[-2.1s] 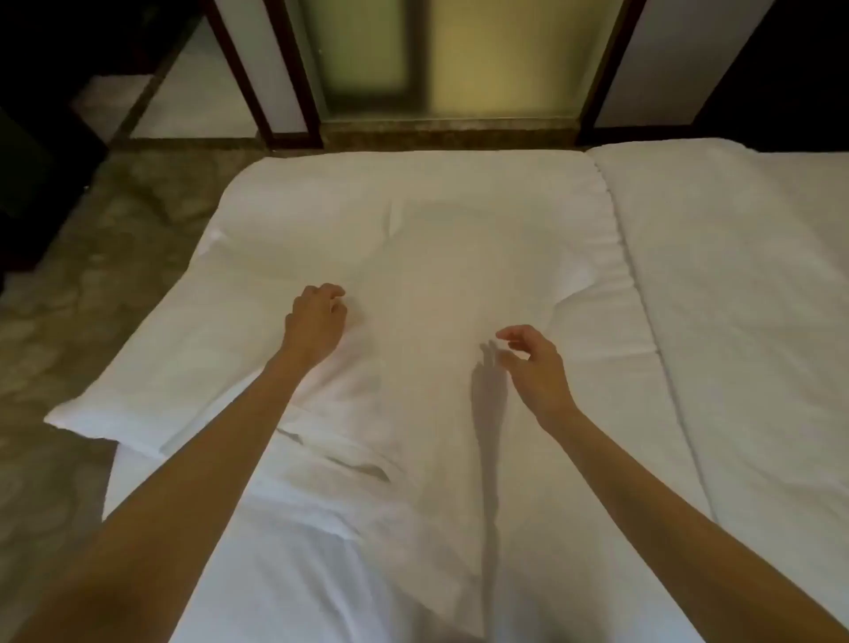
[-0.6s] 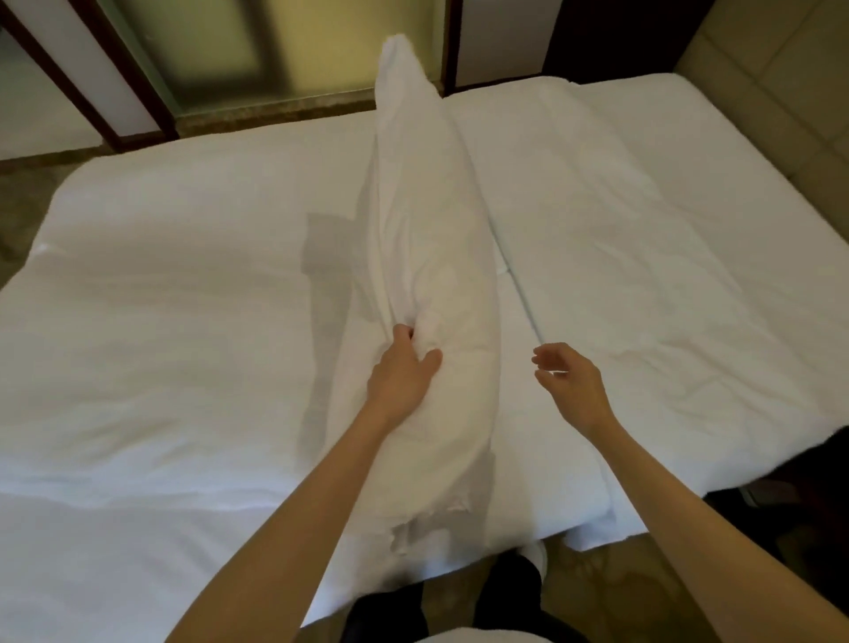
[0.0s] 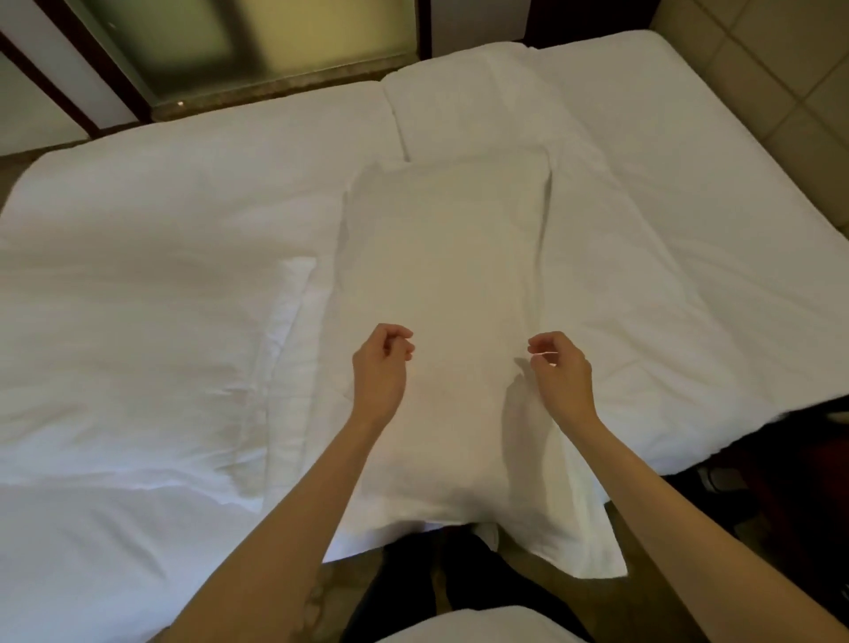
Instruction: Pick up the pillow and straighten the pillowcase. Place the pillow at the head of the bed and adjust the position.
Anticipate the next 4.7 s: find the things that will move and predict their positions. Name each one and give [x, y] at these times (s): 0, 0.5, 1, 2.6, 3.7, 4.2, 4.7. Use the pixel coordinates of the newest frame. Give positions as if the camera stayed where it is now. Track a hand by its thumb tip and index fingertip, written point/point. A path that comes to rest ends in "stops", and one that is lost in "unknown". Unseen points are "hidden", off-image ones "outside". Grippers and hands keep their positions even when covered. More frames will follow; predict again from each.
white pillow: [451, 345] [431, 318] [429, 313] [801, 325] outside outside [750, 7]
left hand: [396, 344]/[412, 339] [333, 287]/[333, 294] [350, 308]/[363, 325] [635, 302]/[656, 314] outside outside outside/[682, 1]
right hand: [536, 360]/[529, 346] [472, 297]/[516, 288] [487, 297]/[516, 307] outside outside outside outside

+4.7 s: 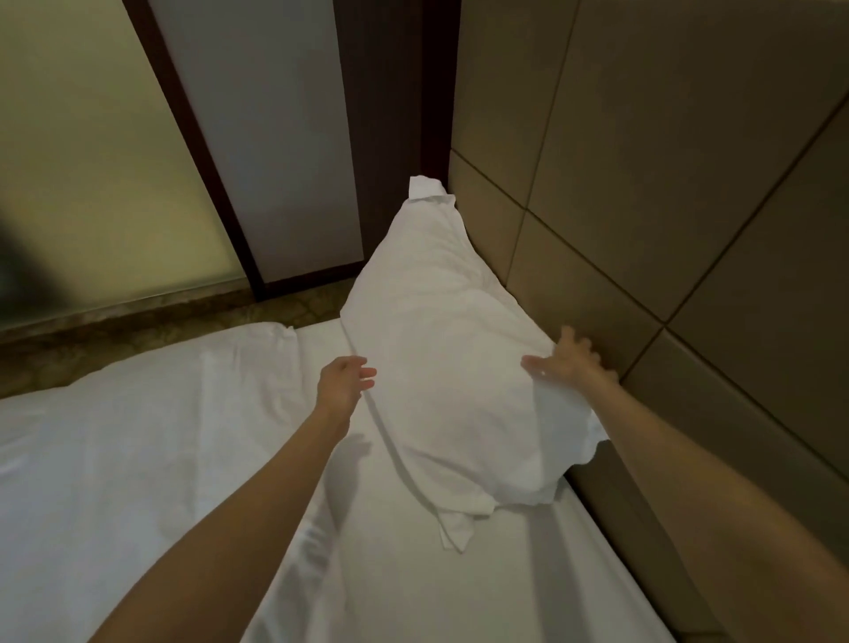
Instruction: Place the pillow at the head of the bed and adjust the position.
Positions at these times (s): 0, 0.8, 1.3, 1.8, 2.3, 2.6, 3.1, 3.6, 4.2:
white pillow: [458, 365] [441, 363] [434, 356] [462, 325] [457, 332] [451, 348] [468, 349] stops
left hand: [353, 364]/[367, 361] [357, 374]/[375, 372] [426, 400]/[401, 404] [456, 333]/[448, 336] [419, 356]/[431, 350] [373, 345]/[385, 340] [425, 391]/[438, 389] [433, 425]/[451, 423] [382, 439]/[407, 433]
right hand: [522, 359]/[566, 331] [553, 360]/[546, 350] [523, 389]/[507, 345] [535, 351]/[530, 296] [541, 349]/[537, 332] [537, 364]/[549, 359] [624, 383]/[638, 388] [628, 428]/[630, 404] [647, 439]/[640, 436]

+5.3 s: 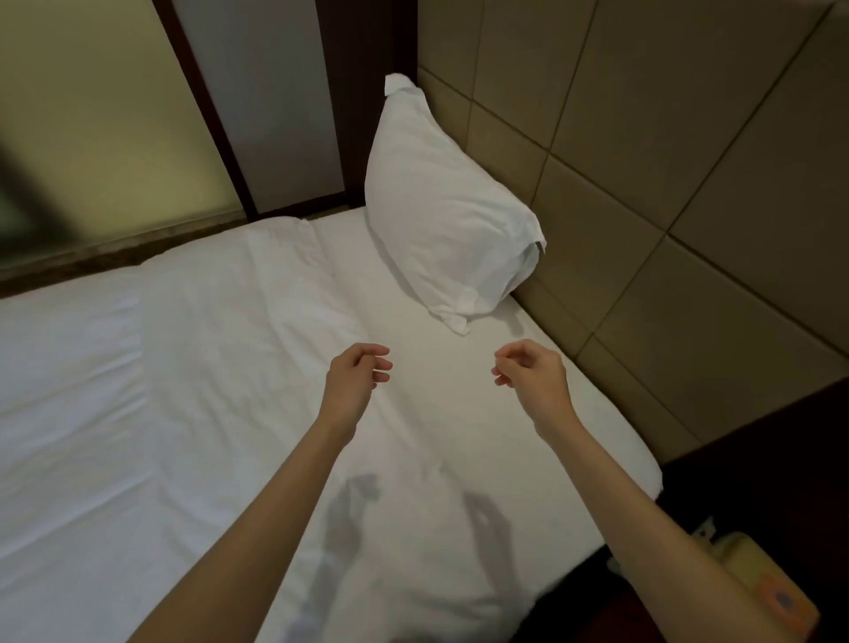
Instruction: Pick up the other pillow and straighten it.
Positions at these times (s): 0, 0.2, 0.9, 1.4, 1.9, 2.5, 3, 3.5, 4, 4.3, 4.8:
left hand: [367, 364]/[388, 354] [351, 422]/[374, 410] outside outside outside outside outside outside outside outside outside
right hand: [501, 364]/[495, 360] [493, 419]/[488, 416] [363, 573]/[352, 575] outside outside outside outside outside outside outside outside

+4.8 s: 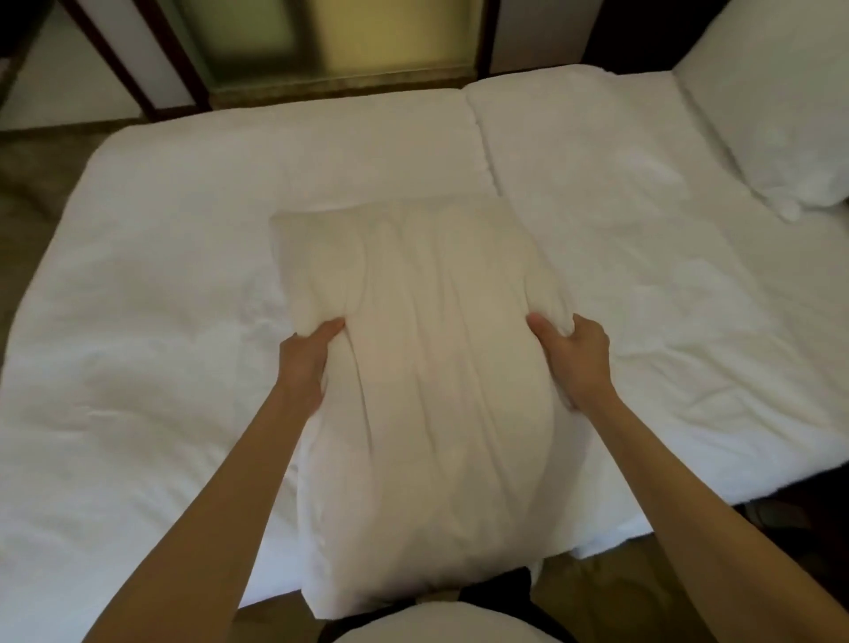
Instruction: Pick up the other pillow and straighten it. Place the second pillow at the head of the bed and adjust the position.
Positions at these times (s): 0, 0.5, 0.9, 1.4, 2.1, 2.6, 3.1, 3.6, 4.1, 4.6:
white pillow: [431, 391] [607, 382] [689, 308] outside outside outside outside outside outside outside
left hand: [346, 321]/[338, 320] [555, 314]/[532, 312] [631, 249]/[604, 249] [800, 212]/[773, 213] outside outside outside outside outside outside
right hand: [530, 313]/[544, 343] [805, 323]/[792, 351] outside outside outside outside outside outside outside outside

